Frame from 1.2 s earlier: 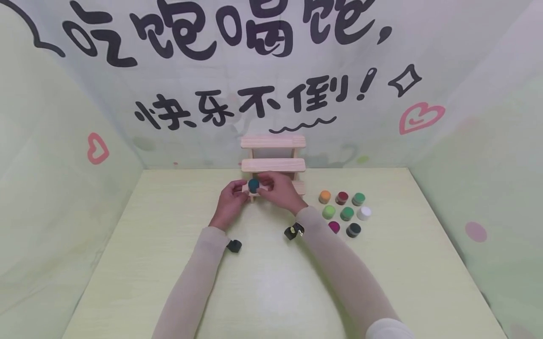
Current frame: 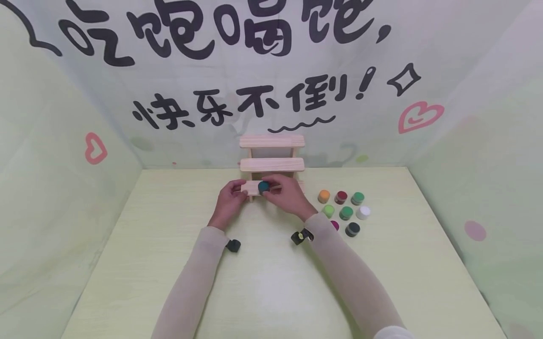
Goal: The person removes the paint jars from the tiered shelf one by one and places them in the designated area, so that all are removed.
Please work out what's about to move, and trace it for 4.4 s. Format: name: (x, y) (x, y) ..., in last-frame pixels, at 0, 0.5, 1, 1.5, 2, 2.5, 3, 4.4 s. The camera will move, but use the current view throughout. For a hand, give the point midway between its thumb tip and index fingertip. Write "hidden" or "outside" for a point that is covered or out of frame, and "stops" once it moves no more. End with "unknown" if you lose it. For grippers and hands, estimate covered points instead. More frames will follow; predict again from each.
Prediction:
dark teal paint jar: (264, 187) (276, 191) (287, 196) (301, 202) (317, 208) (338, 213) (361, 218) (372, 228)
right hand: (263, 188) (275, 191) (285, 196) (300, 202) (318, 208) (339, 214) (364, 217) (381, 220)

